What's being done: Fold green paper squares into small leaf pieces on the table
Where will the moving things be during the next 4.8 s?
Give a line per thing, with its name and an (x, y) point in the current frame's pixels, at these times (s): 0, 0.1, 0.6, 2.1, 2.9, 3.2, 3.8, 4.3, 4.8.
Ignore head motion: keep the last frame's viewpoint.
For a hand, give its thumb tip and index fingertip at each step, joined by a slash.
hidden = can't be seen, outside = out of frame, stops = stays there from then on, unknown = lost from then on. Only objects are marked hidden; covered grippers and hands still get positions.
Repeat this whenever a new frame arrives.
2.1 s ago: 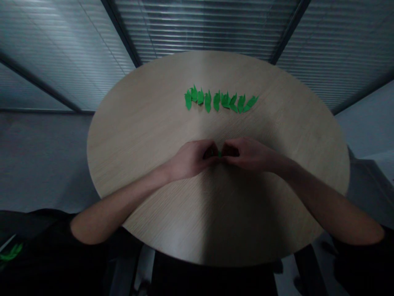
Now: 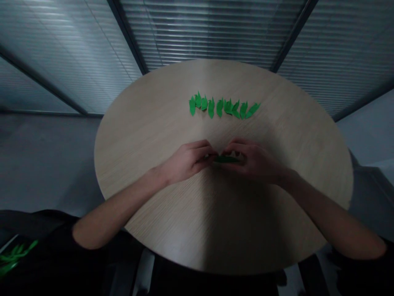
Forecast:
green folded paper leaf: (223, 160) (222, 157) (222, 156) (221, 155) (218, 145) (214, 146) (221, 153) (221, 160) (221, 167)
left hand: (214, 158)/(217, 158) (214, 158)/(217, 157) (219, 159)/(220, 157) (219, 151)/(216, 154) (220, 150)/(218, 151) (216, 151)/(209, 155) (218, 160)/(218, 154) (217, 166)/(220, 161) (219, 174)/(220, 171)
right hand: (222, 165)/(223, 158) (224, 158)/(223, 157) (222, 158)/(225, 161) (225, 152)/(223, 155) (224, 147)/(224, 151) (222, 155)/(219, 152) (223, 156)/(226, 155) (228, 162)/(227, 162) (229, 173)/(222, 172)

